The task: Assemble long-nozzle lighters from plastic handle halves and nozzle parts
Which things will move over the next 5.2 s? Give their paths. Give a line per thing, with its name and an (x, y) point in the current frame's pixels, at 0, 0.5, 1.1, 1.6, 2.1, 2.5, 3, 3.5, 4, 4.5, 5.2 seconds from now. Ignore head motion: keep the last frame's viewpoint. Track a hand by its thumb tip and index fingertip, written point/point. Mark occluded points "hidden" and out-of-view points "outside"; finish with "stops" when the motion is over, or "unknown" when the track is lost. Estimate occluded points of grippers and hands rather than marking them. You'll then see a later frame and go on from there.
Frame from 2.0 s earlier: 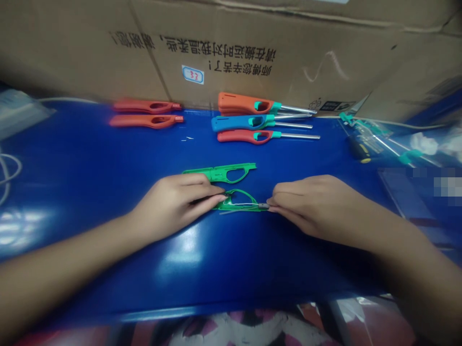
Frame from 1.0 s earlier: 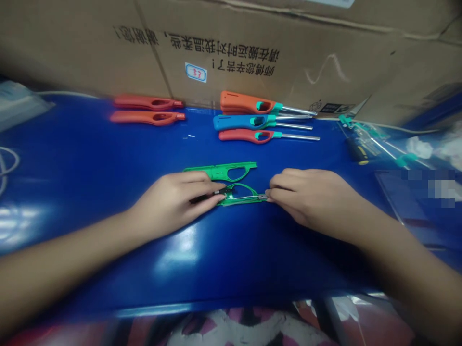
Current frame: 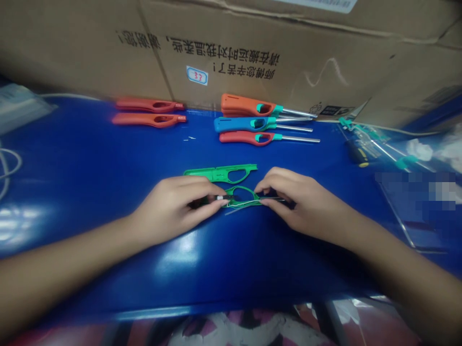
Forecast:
metal lighter nozzle tube: (282, 199) (320, 196) (317, 194) (316, 193) (315, 193) (315, 193) (315, 193) (315, 193) (317, 193) (319, 187) (322, 187)
left hand: (224, 204)/(227, 197) (223, 202)/(226, 195) (221, 201)/(228, 194) (222, 199)/(225, 195) (224, 198)/(226, 194) (225, 196)/(226, 194) (225, 196)/(224, 195) (224, 200)/(229, 194) (220, 213)/(226, 196) (222, 212)/(233, 190) (224, 215)/(237, 198)
right hand: (266, 200)/(257, 199) (258, 211)/(259, 213) (260, 204)/(262, 206) (256, 206)/(249, 207) (250, 204)/(249, 204) (250, 205)/(250, 204) (251, 206)/(249, 205) (252, 210)/(249, 207) (254, 209)/(249, 206) (256, 206)/(246, 196) (256, 210)/(247, 198)

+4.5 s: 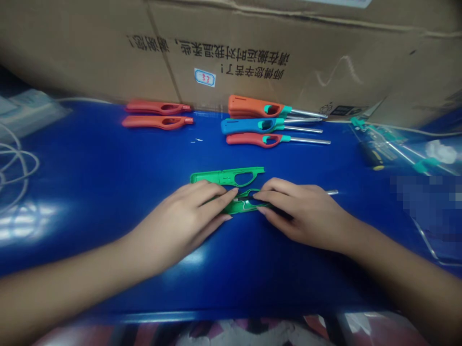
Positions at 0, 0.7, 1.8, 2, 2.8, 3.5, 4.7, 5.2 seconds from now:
green lighter handle half with wiring: (239, 205) (243, 206) (245, 219) (245, 220) (245, 209) (244, 207) (246, 201) (249, 201)
metal lighter nozzle tube: (331, 192) (338, 192) hidden hidden hidden hidden hidden (318, 217)
left hand: (229, 216)/(241, 194) (232, 219)/(245, 202) (229, 230)/(247, 213) (230, 234)/(247, 218) (226, 226)/(245, 214) (219, 223)/(243, 211) (226, 212)/(247, 200) (222, 213)/(246, 202)
right hand: (264, 210)/(253, 199) (264, 214)/(255, 202) (272, 223)/(275, 223) (272, 225)/(278, 227) (276, 217)/(273, 219) (274, 219)/(266, 216) (282, 206)/(272, 204) (284, 187)/(278, 186)

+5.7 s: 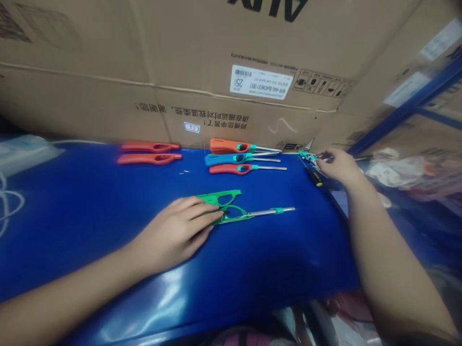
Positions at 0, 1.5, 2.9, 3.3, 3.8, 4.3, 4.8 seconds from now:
green lighter handle half with wiring: (227, 215) (219, 218) (223, 218) (222, 224) stops
metal lighter nozzle tube: (273, 211) (273, 211) hidden (285, 206) (286, 208) stops
teal plastic trigger: hidden (240, 191) (234, 212) (231, 217) (229, 221) stops
left hand: (210, 226)/(225, 216) (214, 226)/(223, 208) (214, 226)/(223, 217) (214, 231)/(225, 219) (214, 232)/(225, 221) (213, 232)/(225, 219) (209, 237)/(228, 222)

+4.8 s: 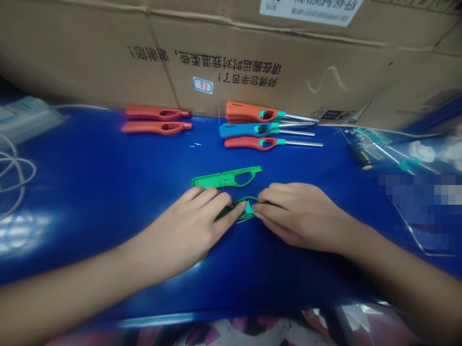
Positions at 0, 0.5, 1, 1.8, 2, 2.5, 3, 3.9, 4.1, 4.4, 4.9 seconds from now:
clear plastic gas tank: hidden hidden hidden hidden hidden hidden hidden hidden (360, 124) (250, 216) (231, 195)
left hand: (223, 222)/(245, 206) (229, 223)/(238, 209) (228, 224)/(236, 213) (227, 223)/(236, 211) (228, 222)/(238, 209) (233, 219)/(238, 211) (231, 218)/(242, 202) (228, 220)/(245, 205) (237, 224)/(248, 201) (239, 229)/(250, 211) (227, 207)/(240, 192)
right hand: (259, 214)/(254, 211) (259, 226)/(244, 210) (264, 223)/(243, 208) (262, 226)/(242, 206) (261, 225)/(244, 204) (256, 222)/(246, 206) (279, 178)/(269, 169) (364, 153)/(368, 150) (346, 137)/(349, 135) (243, 225)/(250, 223) (255, 221)/(247, 212)

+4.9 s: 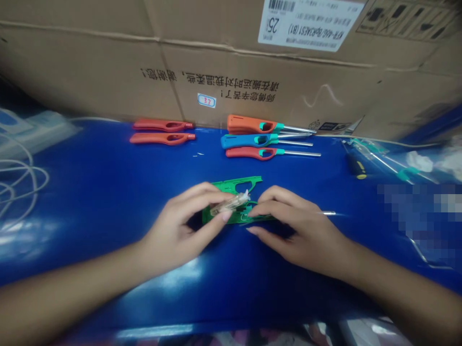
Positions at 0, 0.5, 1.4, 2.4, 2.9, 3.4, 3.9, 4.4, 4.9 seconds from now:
clear plastic gas tank: (231, 204) (232, 209) (230, 207) (231, 209) (233, 211) (235, 210) stops
left hand: (228, 215)/(239, 201) (229, 218)/(237, 205) (229, 212)/(237, 203) (231, 216)/(238, 207) (232, 218)/(240, 209) (232, 215)/(240, 206) (233, 217)/(242, 209) stops
right hand: (254, 229)/(247, 221) (257, 214)/(257, 218) (255, 210)/(257, 218) (255, 209)/(260, 220) (255, 209)/(260, 220) (254, 209)/(260, 221) stops

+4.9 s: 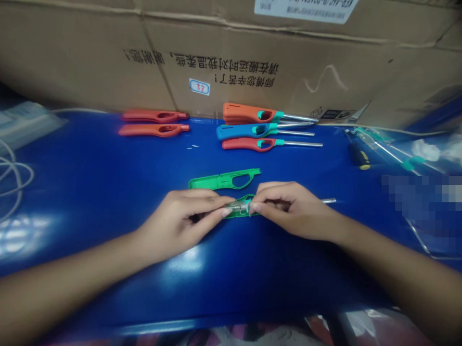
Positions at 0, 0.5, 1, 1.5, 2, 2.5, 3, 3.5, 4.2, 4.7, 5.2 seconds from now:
clear plastic gas tank: (233, 207) (233, 208) (230, 208) (230, 209) (230, 209) (230, 208) (230, 208) (230, 209) (219, 209) stops
left hand: (228, 212)/(241, 205) (229, 215)/(243, 208) (230, 219)/(238, 202) (230, 218)/(237, 205) (230, 220)/(240, 207) (229, 218)/(239, 205) (230, 218)/(239, 206) (229, 220)/(240, 206) (216, 218)/(226, 207) (215, 217)/(218, 215) (215, 214)/(219, 211)
right hand: (250, 206)/(256, 218) (250, 207)/(254, 218) (251, 204)/(256, 213) (251, 203)/(256, 214) (249, 205)/(253, 216) (250, 202)/(253, 213) (250, 203)/(252, 210) (248, 205)/(252, 214) (251, 202)/(248, 205) (254, 200)/(248, 204) (253, 215)/(241, 199)

